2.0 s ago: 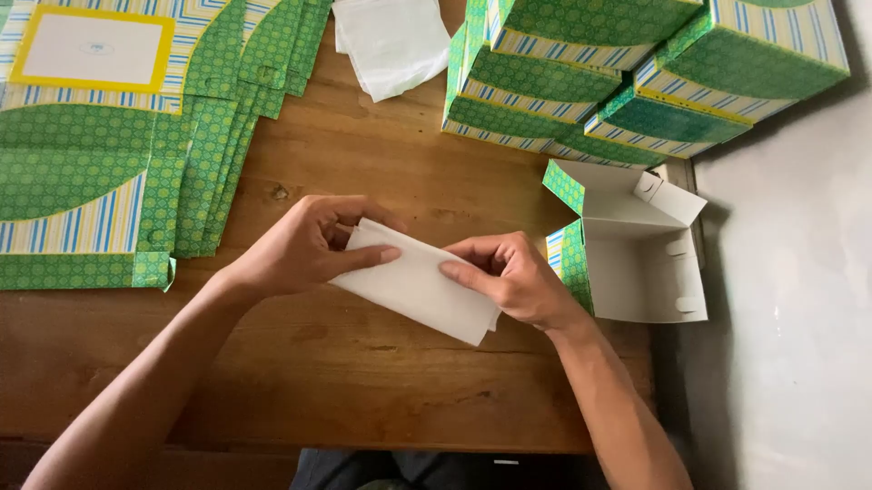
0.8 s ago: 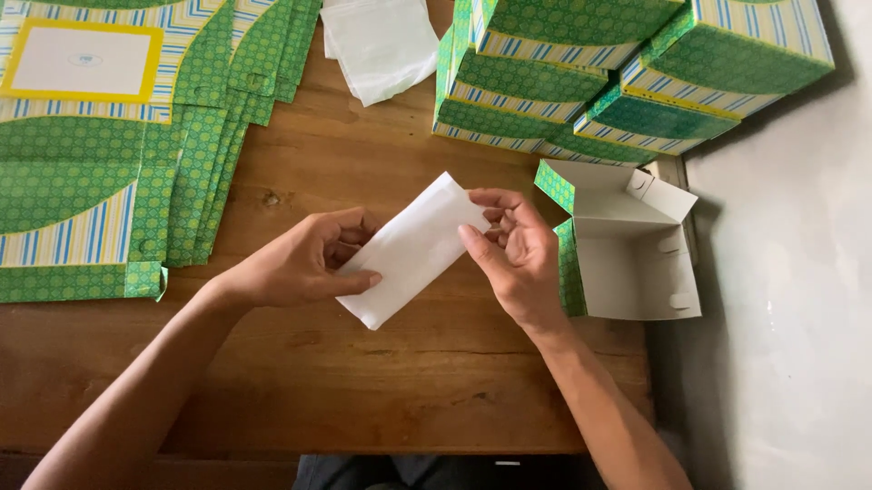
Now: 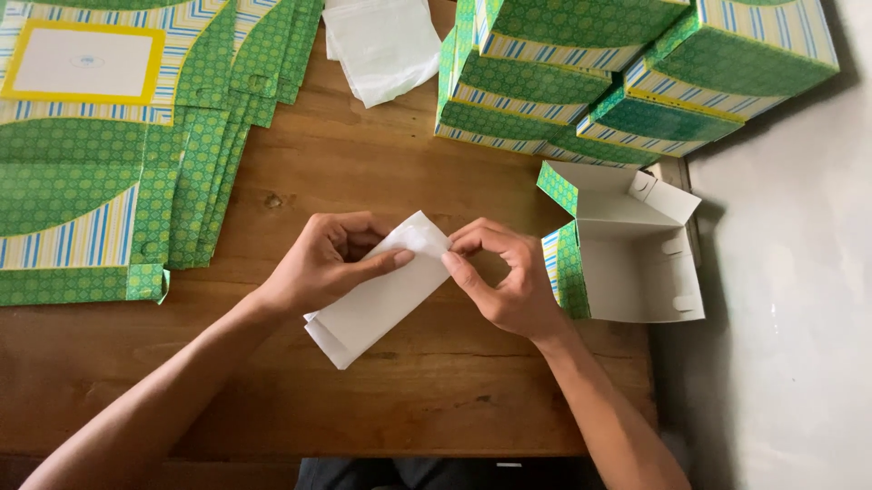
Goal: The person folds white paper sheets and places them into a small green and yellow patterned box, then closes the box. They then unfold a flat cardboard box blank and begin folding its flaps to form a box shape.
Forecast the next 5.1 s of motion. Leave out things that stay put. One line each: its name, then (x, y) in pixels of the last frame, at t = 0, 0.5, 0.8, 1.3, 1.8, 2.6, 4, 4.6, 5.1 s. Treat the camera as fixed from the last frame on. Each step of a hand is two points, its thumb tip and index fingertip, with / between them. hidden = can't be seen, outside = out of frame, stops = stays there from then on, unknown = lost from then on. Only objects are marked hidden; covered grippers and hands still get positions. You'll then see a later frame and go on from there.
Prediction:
folded white paper sheet: (380, 290) (388, 289) (409, 297) (409, 301) (400, 282) (389, 247) (371, 229) (404, 286) (405, 299)
left hand: (406, 265)/(405, 256) (403, 247)/(395, 249) (403, 239)/(398, 233) (411, 242)/(409, 246) (390, 215)/(387, 217) (404, 234)/(395, 238) (409, 239)/(397, 244) (423, 309)/(413, 302) (423, 327)/(408, 319)
right hand: (442, 255)/(449, 267) (433, 251)/(434, 246) (427, 248)/(424, 246) (423, 257)/(423, 254) (409, 281)/(408, 279) (400, 295)/(406, 297) (417, 307)/(418, 305) (422, 272)/(420, 258) (452, 231)/(440, 238)

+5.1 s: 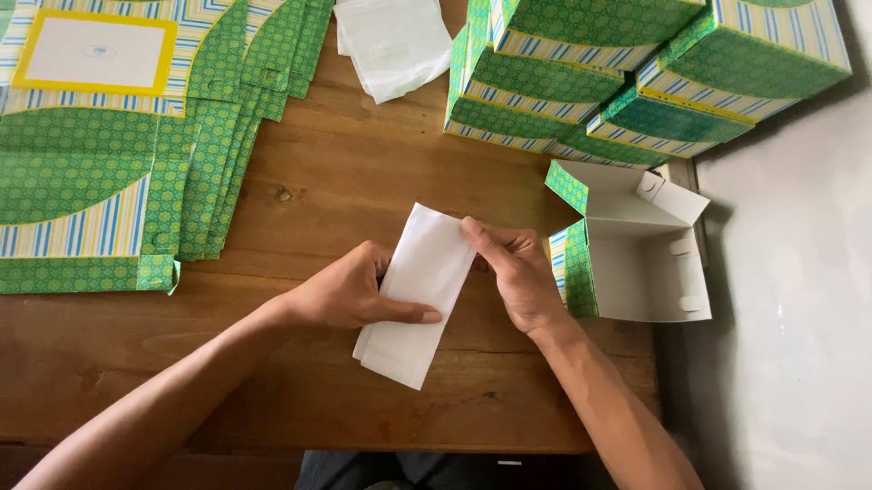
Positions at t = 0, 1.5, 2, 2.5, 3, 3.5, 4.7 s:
folded white paper sheet: (416, 294) (419, 312) (417, 319) (414, 315) (410, 314) (404, 364) (374, 302)
left hand: (434, 322)/(418, 314) (408, 262)/(415, 261) (414, 249)/(414, 238) (412, 240)/(413, 236) (409, 241)/(407, 245) (421, 293)/(421, 294) (402, 229)/(402, 239)
right hand: (463, 228)/(450, 235) (475, 230)/(437, 236) (428, 271)/(429, 254) (439, 261)/(434, 250) (436, 257)/(431, 260) (428, 293)/(431, 306) (430, 273)/(435, 287)

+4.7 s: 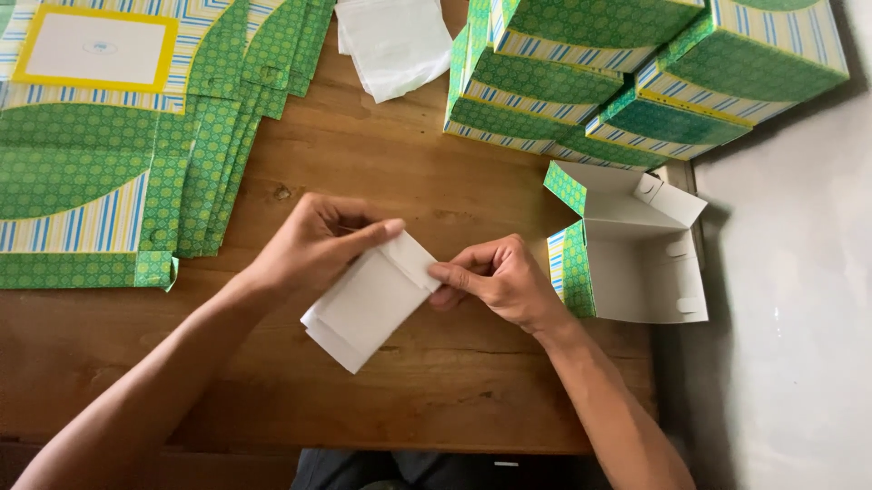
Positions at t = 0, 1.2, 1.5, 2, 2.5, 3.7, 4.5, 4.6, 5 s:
folded white paper sheet: (372, 301) (416, 210) (414, 217) (407, 232) (588, 300) (568, 279) (491, 280) stops
small green patterned box: (628, 248) (628, 248) (628, 248) (628, 248) (628, 248) (589, 251) (577, 258) (555, 262) (512, 272)
left hand: (401, 228)/(401, 239) (373, 205)/(374, 199) (328, 170)/(371, 169) (373, 222)/(369, 150) (579, 274)/(588, 213) (579, 324)/(568, 283) (500, 283)/(506, 272) (469, 238)/(483, 220) (503, 390)/(457, 205)
right hand: (429, 272)/(434, 287) (459, 237)/(465, 232) (481, 233)/(467, 231) (509, 263)/(477, 248) (735, 273)/(736, 263) (677, 262)/(657, 252) (701, 295)/(691, 296) (676, 311)/(667, 307) (634, 303)/(624, 277)

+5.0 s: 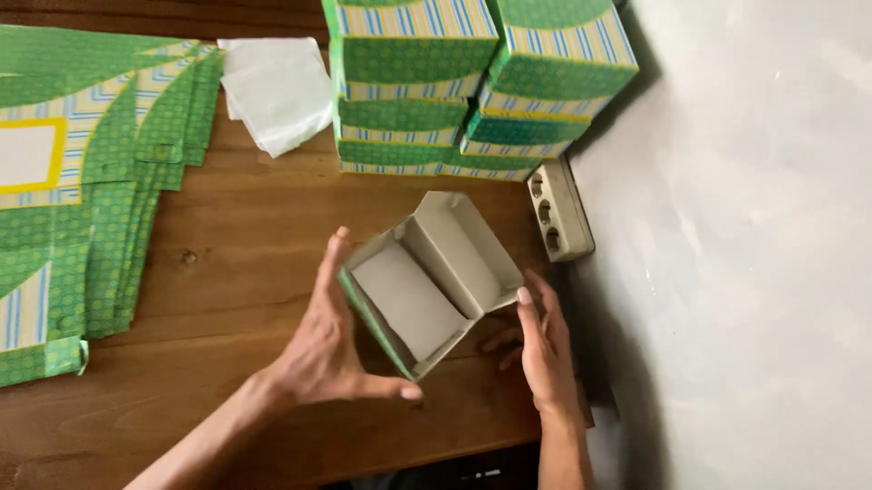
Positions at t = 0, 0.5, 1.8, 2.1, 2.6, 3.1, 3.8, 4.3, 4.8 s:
small green patterned box: (426, 286) (441, 274) (407, 299) (424, 283) (429, 291) (428, 282) (456, 261) (512, 193) (512, 193)
left hand: (416, 397)/(334, 239) (417, 377)/(335, 252) (399, 369)/(366, 270) (399, 362)/(341, 267) (397, 350)/(397, 276) (389, 332)/(398, 277) (421, 304)/(431, 250) (494, 237)/(497, 182) (482, 244)/(461, 168)
right hand: (522, 292)/(521, 270) (511, 316)/(600, 275) (443, 359)/(435, 333) (476, 337)/(449, 314) (460, 309)/(460, 267) (458, 295)/(452, 254) (488, 278)/(486, 238) (524, 235)/(520, 216) (523, 234)/(514, 209)

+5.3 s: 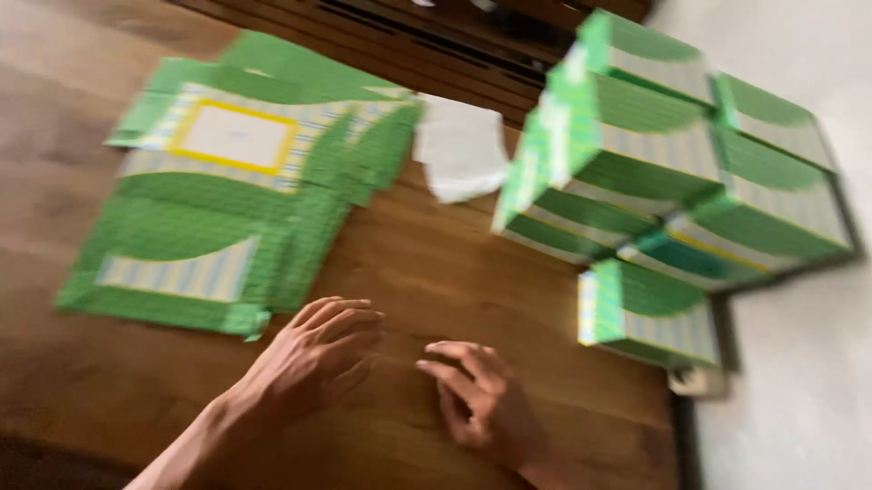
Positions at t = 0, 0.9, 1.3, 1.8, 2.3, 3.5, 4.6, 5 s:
flat green and white box blank: (202, 197) (202, 197) (245, 181) (261, 148) (373, 331) (440, 384) (415, 397) (412, 393)
left hand: (376, 361)/(382, 336) (193, 291)/(163, 238) (184, 311)/(163, 307) (245, 327)/(219, 250) (256, 353)/(233, 276) (364, 461)/(390, 436) (398, 456)/(394, 395) (411, 459)/(399, 381)
right hand: (438, 381)/(418, 365) (234, 315)/(235, 295) (232, 268)/(232, 265) (345, 223)/(335, 215) (486, 473)/(466, 474) outside/(765, 463) (482, 459)/(482, 411) (526, 440)/(545, 390)

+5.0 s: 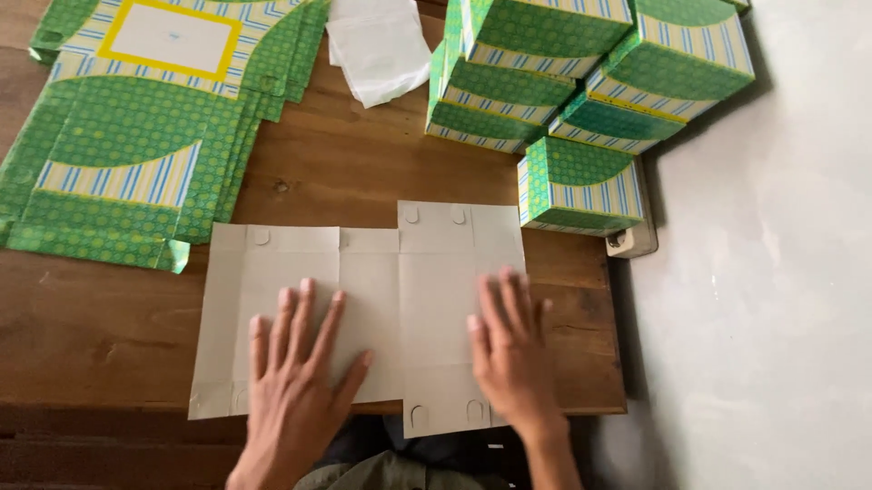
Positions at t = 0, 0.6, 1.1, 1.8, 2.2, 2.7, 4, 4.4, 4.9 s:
flat green and white box blank: (368, 316) (371, 317) (339, 251) (398, 325) (391, 315) (369, 325) (383, 313) stops
left hand: (366, 358)/(337, 291) (255, 393)/(204, 360) (184, 155)/(119, 104) (542, 293)/(610, 244) (364, 374)/(353, 306) (356, 363)/(330, 304) (293, 328)/(270, 277) (476, 361)/(471, 297) (500, 369)/(499, 293)
right hand: (472, 319)/(483, 272) (492, 327)/(488, 289) (417, 393)/(410, 369) (401, 400)/(400, 354) (407, 373)/(406, 333) (382, 362)/(377, 316) (520, 342)/(527, 308) (545, 348)/(546, 309) (524, 363)/(530, 317)

